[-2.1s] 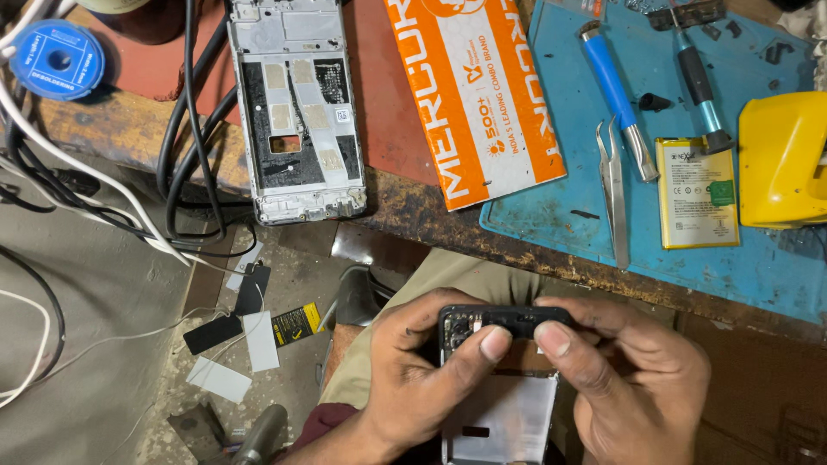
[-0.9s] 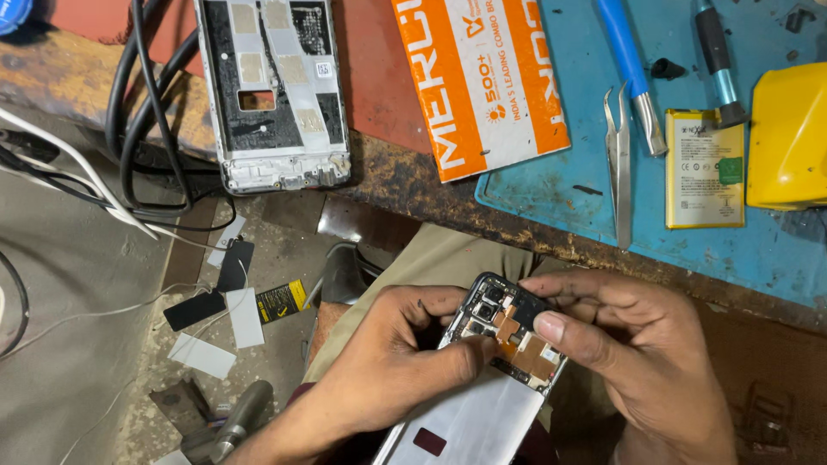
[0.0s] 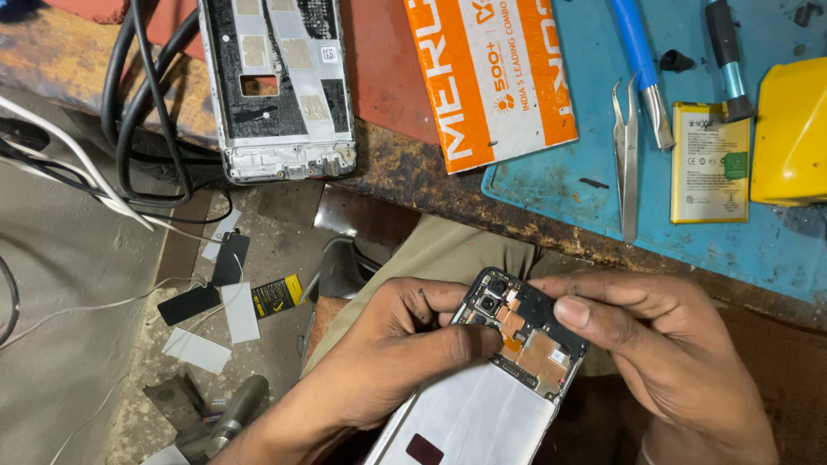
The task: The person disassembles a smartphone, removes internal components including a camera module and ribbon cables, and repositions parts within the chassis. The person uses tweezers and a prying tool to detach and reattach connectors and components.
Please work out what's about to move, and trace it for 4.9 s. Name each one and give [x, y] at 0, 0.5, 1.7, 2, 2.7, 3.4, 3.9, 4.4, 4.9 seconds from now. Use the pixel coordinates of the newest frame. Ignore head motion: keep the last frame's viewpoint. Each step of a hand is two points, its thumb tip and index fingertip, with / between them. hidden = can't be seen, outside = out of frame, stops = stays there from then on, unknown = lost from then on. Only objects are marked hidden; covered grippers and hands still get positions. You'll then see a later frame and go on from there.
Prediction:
open smartphone with exposed motherboard: [476, 390] [473, 389] [498, 397] [495, 394] [480, 388] [478, 384] [464, 381] [465, 369] [466, 345]
small black speaker cover piece: [548, 318] [548, 315] [546, 355] [546, 370] [536, 332] [522, 321] [502, 286] [495, 293] [486, 284]
left hand: [489, 344]/[513, 341] [483, 332]/[511, 335] [511, 384]/[501, 360] [513, 394]/[504, 367] [480, 333]/[475, 339] [493, 340]/[489, 325] [464, 285]/[482, 294] [461, 308]/[461, 299] [477, 311]/[463, 275]
right hand: [573, 306]/[540, 290] [582, 304]/[550, 281] [553, 388]/[545, 341] [560, 389]/[557, 344] [550, 382]/[545, 318] [555, 349]/[543, 321] [624, 337]/[569, 309] [529, 345]/[553, 296] [516, 307]/[538, 282]

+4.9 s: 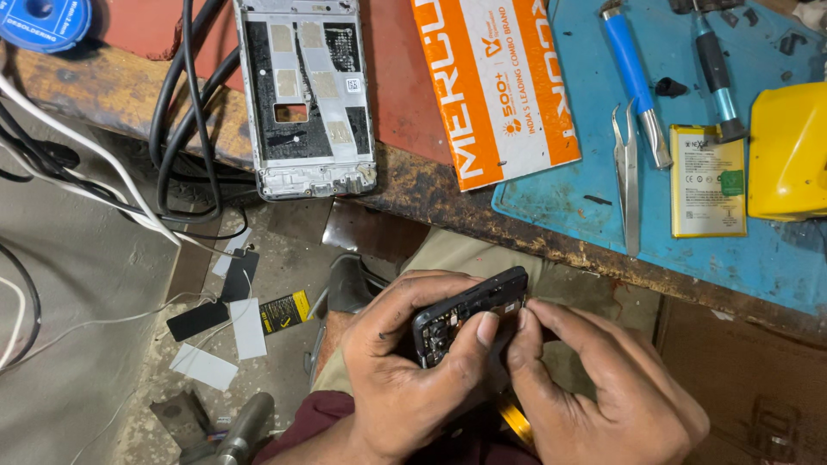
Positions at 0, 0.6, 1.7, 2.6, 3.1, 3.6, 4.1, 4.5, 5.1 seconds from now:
open smartphone with exposed motherboard: [476, 355] [465, 348] [478, 374] [479, 377] [485, 389] [477, 391] [476, 400] [468, 398] [467, 398]
small black speaker cover piece: [495, 296] [481, 279] [498, 286] [502, 284] [524, 303] [539, 260] [634, 239] [603, 301] [587, 331]
left hand: [486, 322]/[472, 288] [475, 309]/[461, 274] [474, 307]/[478, 306] [401, 261]/[505, 260] [444, 277]/[534, 289] [452, 273]/[529, 285] [438, 278]/[548, 281] [426, 277]/[535, 283] [424, 276]/[531, 279]
right hand: [524, 318]/[544, 295] [516, 317]/[539, 305] [552, 302]/[539, 275] [510, 324]/[536, 249] [513, 338]/[533, 254] [521, 300]/[529, 257] [655, 247]/[679, 206] [621, 313]/[639, 273] [618, 366]/[626, 343]

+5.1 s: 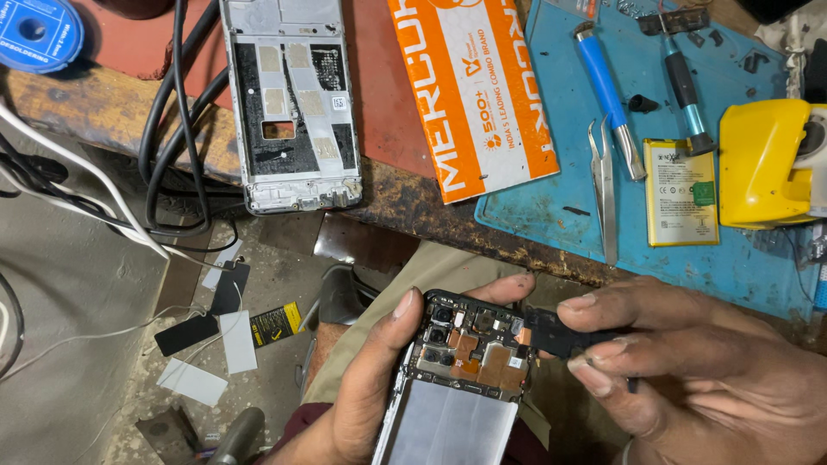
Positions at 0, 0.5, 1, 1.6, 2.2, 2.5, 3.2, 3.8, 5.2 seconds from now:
open smartphone with exposed motherboard: [455, 407] [426, 384] [422, 370] [450, 360] [451, 367] [458, 375] [471, 373] [456, 358] [461, 360]
small black speaker cover piece: [569, 338] [545, 184] [495, 143] stops
left hand: [412, 286]/[517, 288] [363, 265]/[464, 255] [342, 266]/[445, 244] [457, 327]/[425, 244] [461, 332]/[429, 257] [474, 345]/[439, 272] [469, 364]/[447, 301] [476, 355]/[457, 302] [481, 360]/[452, 288]
right hand: [600, 372]/[607, 349] [567, 217]/[584, 179] [551, 253]/[562, 221] [512, 364]/[529, 310] [523, 362]/[524, 321] [524, 354]/[531, 310] [517, 352]/[533, 318] [506, 368]/[515, 332] [510, 366]/[519, 333]

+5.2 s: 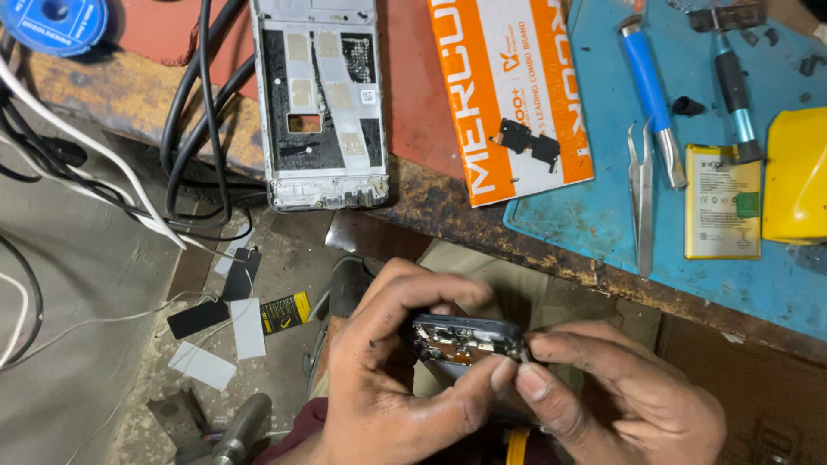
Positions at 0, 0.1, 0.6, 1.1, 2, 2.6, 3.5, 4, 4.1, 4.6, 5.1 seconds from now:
open smartphone with exposed motherboard: [478, 366] [494, 357] [485, 359] [475, 375] [487, 376] [479, 385] [474, 378] [478, 379] [480, 379] [463, 362] [451, 344]
left hand: [501, 368]/[474, 293] [502, 385]/[444, 253] [495, 360]/[478, 275] [496, 360]/[476, 299] [517, 383]/[479, 338] [506, 378]/[480, 314] [500, 371]/[476, 310] [507, 373]/[481, 319] [508, 374]/[479, 320] [488, 338]/[465, 290] [478, 315]/[458, 275]
right hand: [528, 373]/[538, 339] [567, 357]/[581, 325] [584, 342]/[571, 299] [570, 379]/[565, 326] [562, 370]/[575, 317] [571, 375]/[565, 324] [555, 374]/[570, 313] [565, 350]/[563, 307] [560, 344]/[562, 306] [528, 364]/[525, 304] [587, 228]/[612, 205]

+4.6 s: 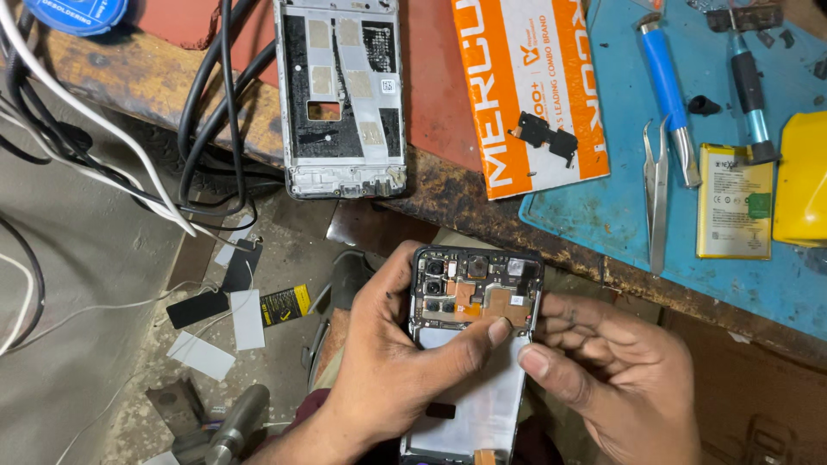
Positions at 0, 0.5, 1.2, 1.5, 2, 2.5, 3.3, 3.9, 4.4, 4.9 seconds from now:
open smartphone with exposed motherboard: [469, 355] [458, 337] [469, 334] [472, 336] [477, 336] [477, 336] [503, 363] [499, 375] stops
small black speaker cover piece: [547, 138] [547, 138] [511, 236] [499, 253] [498, 253] [496, 253] [537, 320] [535, 339] [528, 329] [536, 327]
left hand: [496, 332]/[474, 284] [485, 310]/[466, 270] [501, 315]/[485, 270] [502, 321]/[488, 267] [504, 320]/[491, 271] [507, 319]/[494, 272] [492, 347]/[477, 332] [491, 350]/[467, 344] [482, 335]/[461, 342] [493, 337]/[475, 336]
right hand: [533, 359]/[530, 300] [597, 225]/[622, 202] [540, 246]/[550, 218] [528, 278]/[530, 239] [536, 273]/[533, 239] [530, 278]/[526, 242] [569, 336]/[562, 285] [588, 365]/[570, 335] [591, 369]/[589, 333] [594, 351]/[578, 323]

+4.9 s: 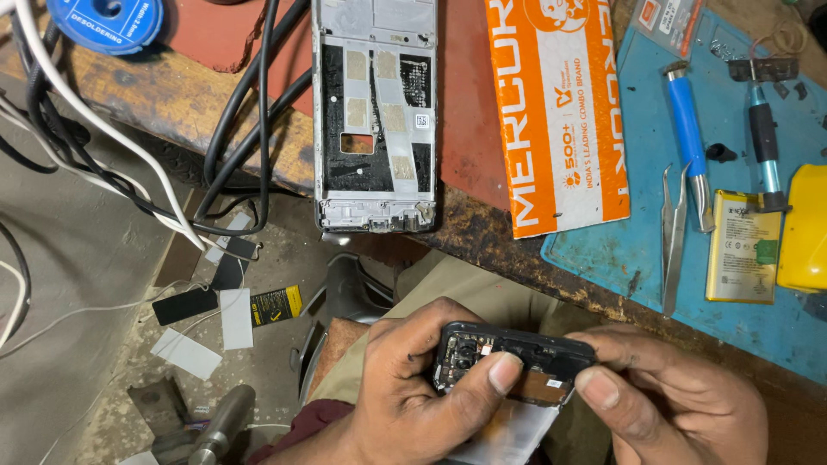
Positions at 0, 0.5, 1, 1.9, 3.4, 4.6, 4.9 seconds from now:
open smartphone with exposed motherboard: [501, 400] [496, 398] [494, 401] [508, 414] [499, 424] [504, 400] [504, 404]
small black speaker cover piece: [545, 358] [536, 349] [530, 352] [540, 340] [535, 376] [561, 340] [563, 344]
left hand: [503, 367]/[484, 363] [506, 367]/[479, 362] [503, 365]/[477, 368] [512, 366]/[496, 376] [505, 389]/[491, 377] [510, 386]/[510, 380] [513, 390]/[517, 380]
right hand: [596, 380]/[581, 350] [588, 373]/[582, 339] [569, 385]/[563, 350] [558, 344]/[550, 319] [546, 399]/[529, 369] [558, 349]/[549, 312] [554, 344]/[546, 320]

